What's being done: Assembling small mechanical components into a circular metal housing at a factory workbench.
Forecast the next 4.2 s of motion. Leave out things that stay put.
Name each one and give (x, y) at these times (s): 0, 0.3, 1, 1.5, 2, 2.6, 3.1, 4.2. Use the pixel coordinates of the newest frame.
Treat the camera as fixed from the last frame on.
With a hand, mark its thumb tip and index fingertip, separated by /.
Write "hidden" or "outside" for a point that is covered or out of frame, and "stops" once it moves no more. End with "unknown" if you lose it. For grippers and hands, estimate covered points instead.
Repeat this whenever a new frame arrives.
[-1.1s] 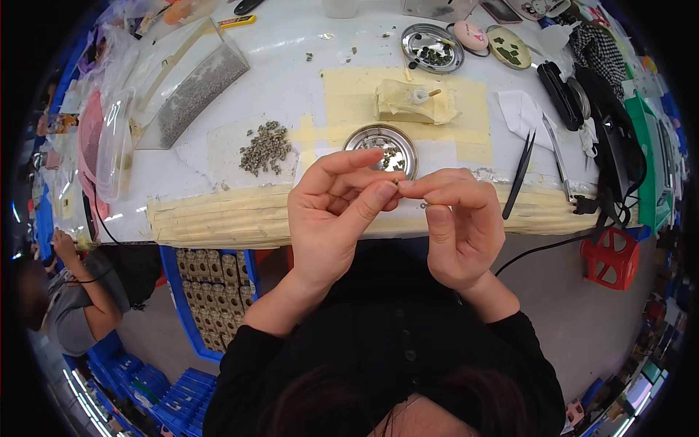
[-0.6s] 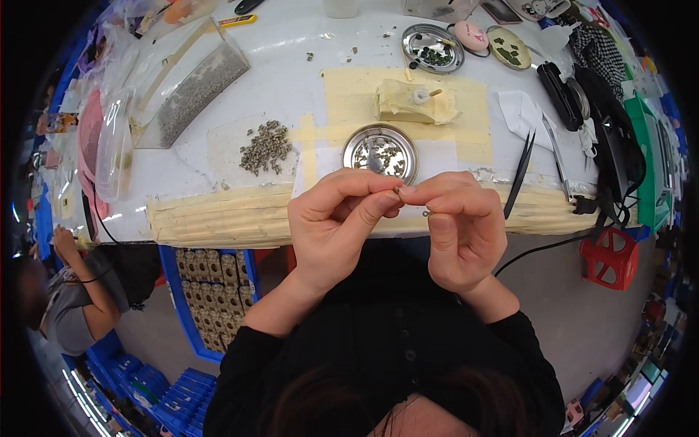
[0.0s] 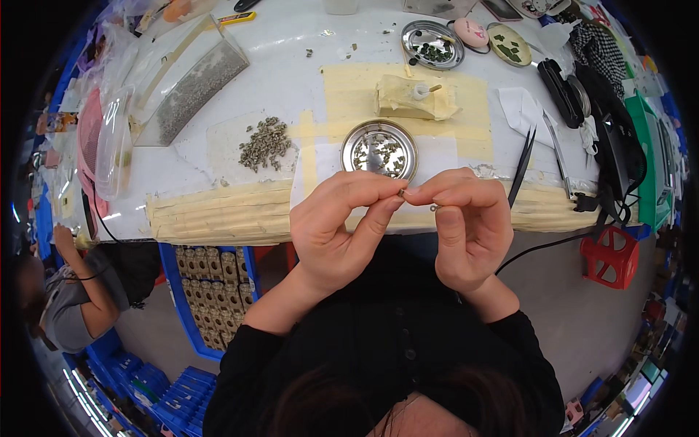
tiny metal ring: (434, 208) (433, 207) (411, 198) (412, 192) hidden hidden hidden hidden
right hand: (433, 209)/(438, 198) (432, 209)/(437, 199) (411, 196)/(418, 186) (409, 190)/(417, 184) stops

